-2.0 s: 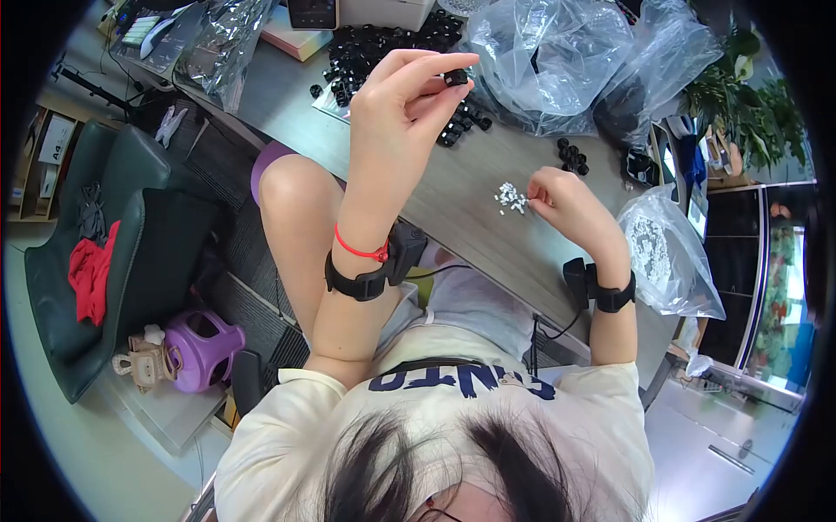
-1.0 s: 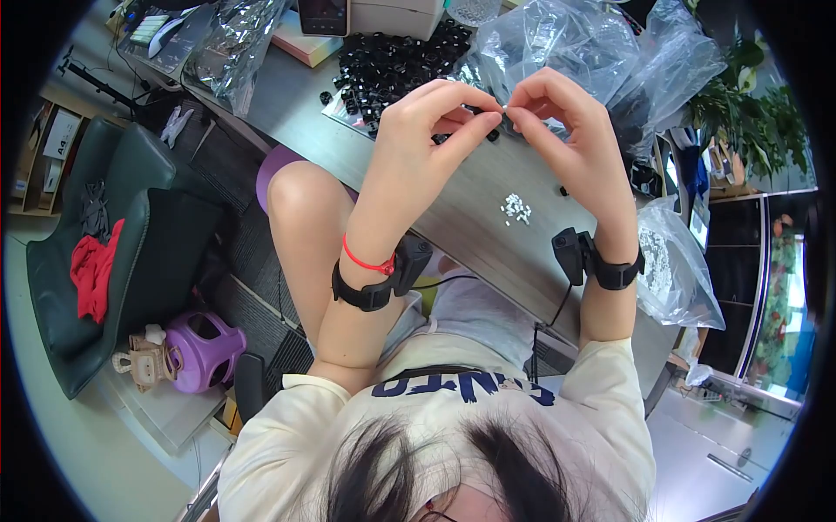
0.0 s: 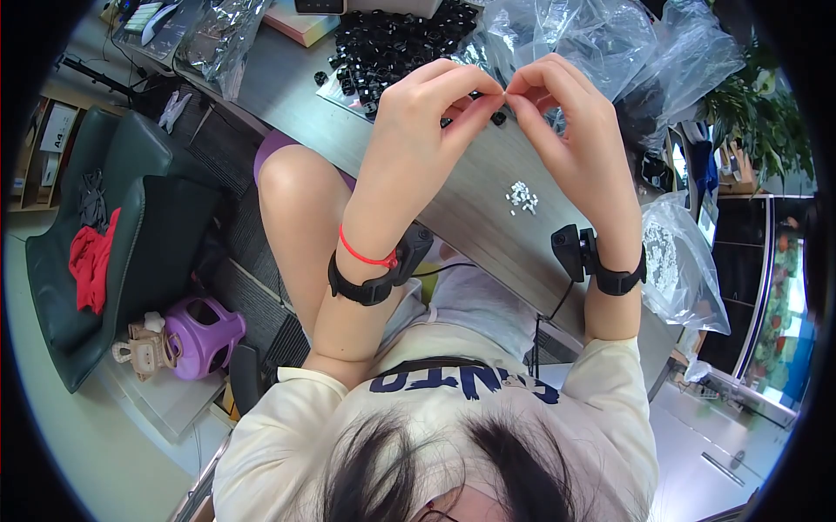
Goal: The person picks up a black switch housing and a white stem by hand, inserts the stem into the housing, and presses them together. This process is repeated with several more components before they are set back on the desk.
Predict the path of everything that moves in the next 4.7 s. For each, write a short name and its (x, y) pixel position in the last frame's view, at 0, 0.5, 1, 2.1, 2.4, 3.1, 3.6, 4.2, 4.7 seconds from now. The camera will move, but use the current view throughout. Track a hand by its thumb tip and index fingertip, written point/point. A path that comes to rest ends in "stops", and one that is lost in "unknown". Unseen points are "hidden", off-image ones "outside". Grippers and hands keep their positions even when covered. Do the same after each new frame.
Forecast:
black switch housing: hidden hidden (487, 89) (481, 99) (474, 78) hidden hidden hidden hidden
black switch housing: hidden hidden hidden hidden hidden hidden (565, 160) (521, 123) (513, 118)
left hand: (490, 102)/(489, 90) (489, 99)/(492, 86) (486, 103)/(495, 36) (482, 111)/(490, 41) (474, 97)/(467, 17) (435, 68)/outside (494, 117)/(486, 65) (522, 134)/(525, 118) (519, 135)/(515, 111)
right hand: (515, 102)/(517, 89) (510, 96)/(514, 82) (509, 99)/(512, 88) (501, 101)/(509, 90) (480, 79)/(468, 74) (587, 162)/(591, 150) (560, 170)/(569, 154) (536, 220)/(543, 211) (540, 218)/(542, 212)

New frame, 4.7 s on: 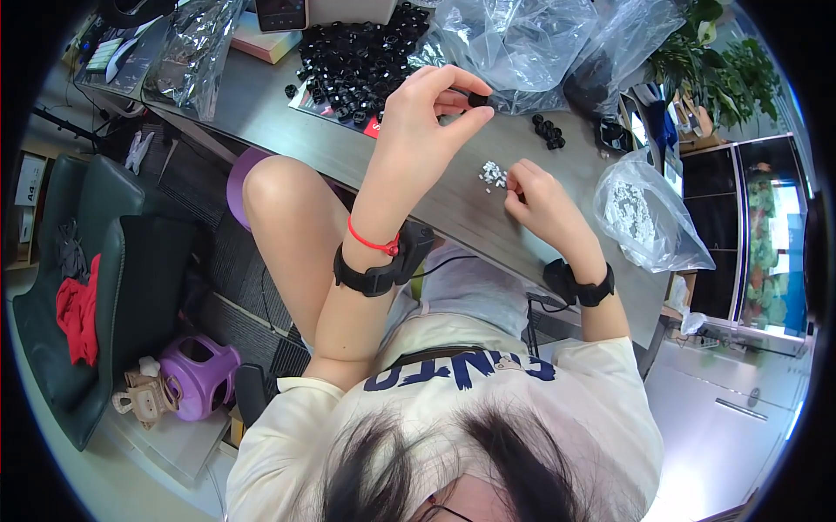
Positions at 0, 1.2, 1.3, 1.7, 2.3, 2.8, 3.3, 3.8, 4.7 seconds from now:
black switch housing: (478, 99) (438, 92) (439, 93) (446, 88) (455, 82) (466, 81) stops
left hand: (485, 112)/(479, 93) (460, 88)/(456, 79) (460, 88)/(456, 79) (457, 89)/(454, 79) (459, 92)/(464, 63) (467, 94)/(467, 68) (465, 94)/(473, 54) (459, 98)/(470, 50) (465, 96)/(474, 73)
right hand: (514, 191)/(515, 185) (478, 82)/(479, 73) (477, 82)/(479, 72) (476, 87)/(474, 77) (491, 82)/(492, 71) (494, 89)/(495, 77) (488, 92)/(488, 80) (482, 95)/(482, 83) (512, 170)/(515, 164)

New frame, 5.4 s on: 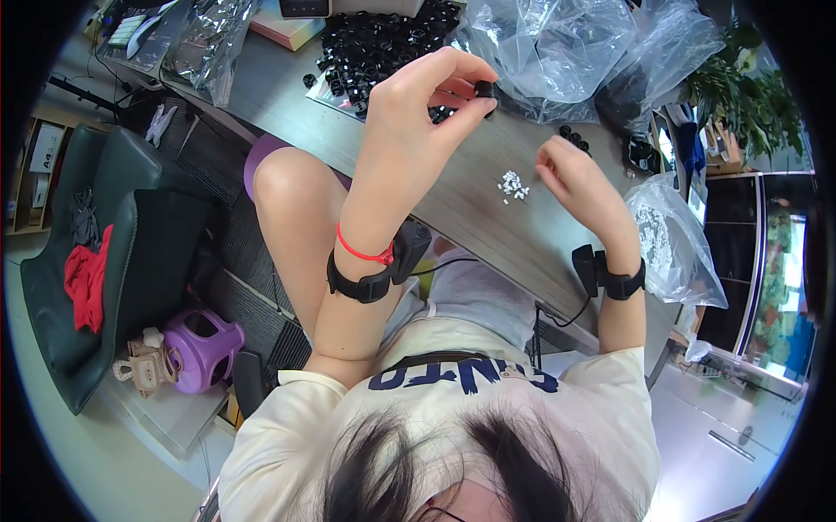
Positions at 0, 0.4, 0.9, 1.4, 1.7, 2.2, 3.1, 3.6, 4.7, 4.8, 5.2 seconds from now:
black switch housing: hidden hidden hidden hidden hidden hidden hidden hidden (580, 161) (581, 160) (543, 129)
tiny white stem: hidden (526, 97) (502, 78) (500, 79) (493, 78) (500, 74) (491, 81) (486, 86) hidden hidden hidden
left hand: (486, 105)/(487, 78) (498, 100)/(494, 80) (493, 91)/(490, 80) (486, 87)/(487, 76) (476, 85)/(481, 72) (480, 84)/(485, 63) (476, 88)/(483, 50) (475, 91)/(474, 46) (427, 62)/(432, 27) (431, 67)/(437, 36) (540, 136)/(540, 113)
right hand: (540, 167)/(546, 164) (535, 104)/(536, 92) (511, 85)/(510, 74) (508, 85)/(508, 75) (501, 84)/(502, 73) (509, 79)/(513, 68) (500, 92)/(501, 78) (499, 90)/(501, 76) (579, 166)/(586, 156) (581, 166)/(586, 155) (545, 143)/(547, 123)

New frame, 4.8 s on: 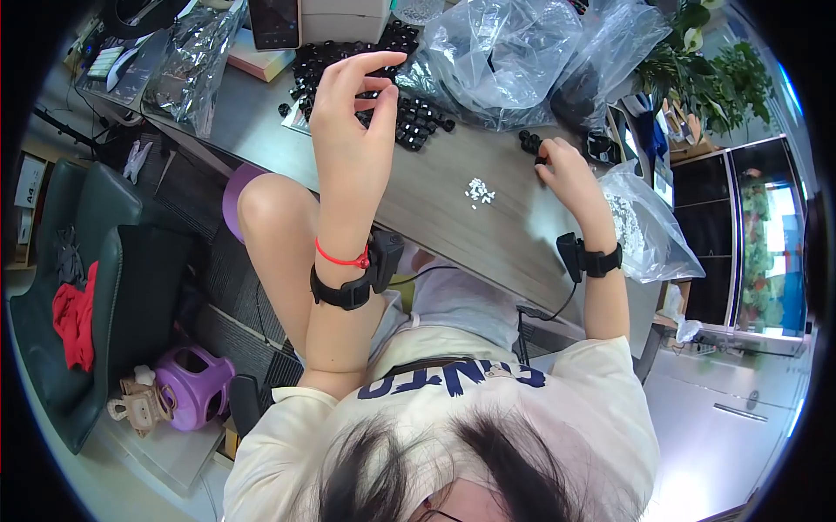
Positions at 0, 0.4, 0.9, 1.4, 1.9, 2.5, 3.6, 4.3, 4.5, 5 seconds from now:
black switch housing: (541, 161) (498, 133) (468, 110) (467, 110) (460, 99) stops
left hand: (395, 89)/(398, 61) (495, 140)/(494, 119) (462, 115)/(468, 102) (465, 116)/(467, 101) (459, 112)/(459, 88) (448, 111)/(450, 67) (452, 107)/(446, 55) (450, 105)/(440, 56) (450, 102)/(436, 52) (454, 113)/(460, 78)
right hand: (541, 165)/(546, 155) (501, 146)/(501, 127) (502, 195)/(500, 188) (505, 187)/(508, 180) (496, 119)/(496, 113) (471, 101)/(473, 90) (480, 99)/(477, 90) (478, 94)/(476, 85) (477, 91)/(476, 82) (481, 103)/(479, 103)

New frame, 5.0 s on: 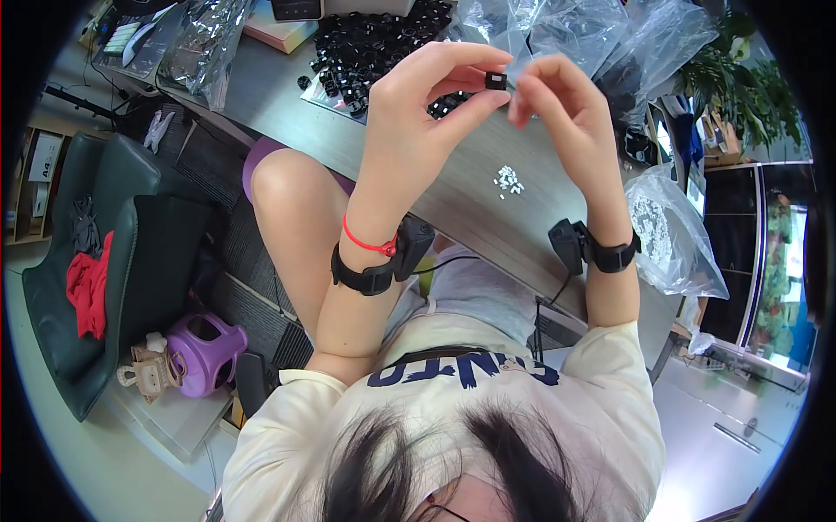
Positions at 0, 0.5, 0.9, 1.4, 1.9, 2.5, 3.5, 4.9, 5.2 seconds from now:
black switch housing: (495, 81) (495, 82) (486, 76) (481, 73) (481, 71) (487, 76) (487, 83) hidden (490, 86)
tiny white stem: hidden hidden hidden hidden hidden (522, 88) (502, 80) stops
left hand: (488, 96)/(497, 56) (490, 98)/(501, 73) (485, 89)/(487, 63) (478, 83)/(481, 53) (476, 87)/(478, 57) (484, 88)/(488, 60) (476, 96)/(491, 66) unknown
right hand: (518, 87)/(516, 86) (508, 200)/(509, 196) (509, 198)/(513, 194) (508, 197)/(510, 191) (507, 198)/(509, 192) (528, 100)/(527, 89) (511, 89)/(513, 78) stops

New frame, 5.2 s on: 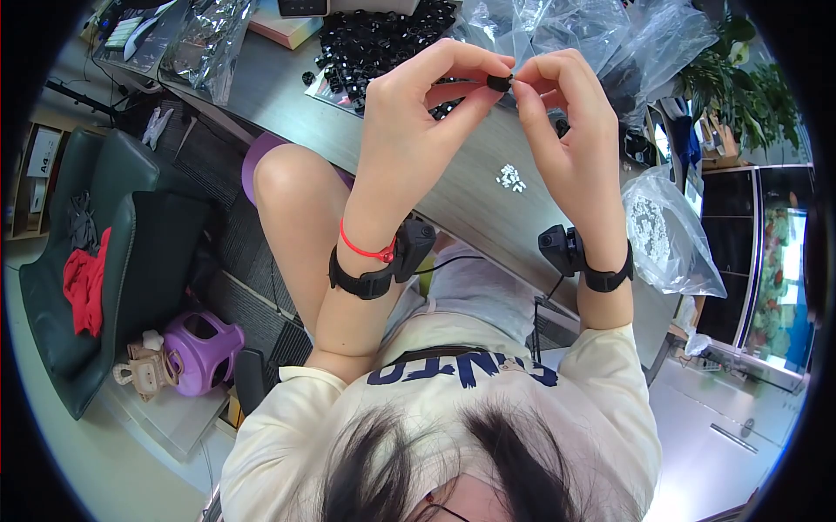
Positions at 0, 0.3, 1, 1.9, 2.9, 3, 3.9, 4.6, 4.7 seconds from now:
left hand: (487, 90)/(501, 66) (482, 90)/(497, 68) (484, 95)/(492, 73) (490, 95)/(496, 66) (501, 106)/(503, 71) (500, 106)/(502, 71) (420, 43)/outside (444, 57)/(410, 10) (481, 83)/(462, 39)

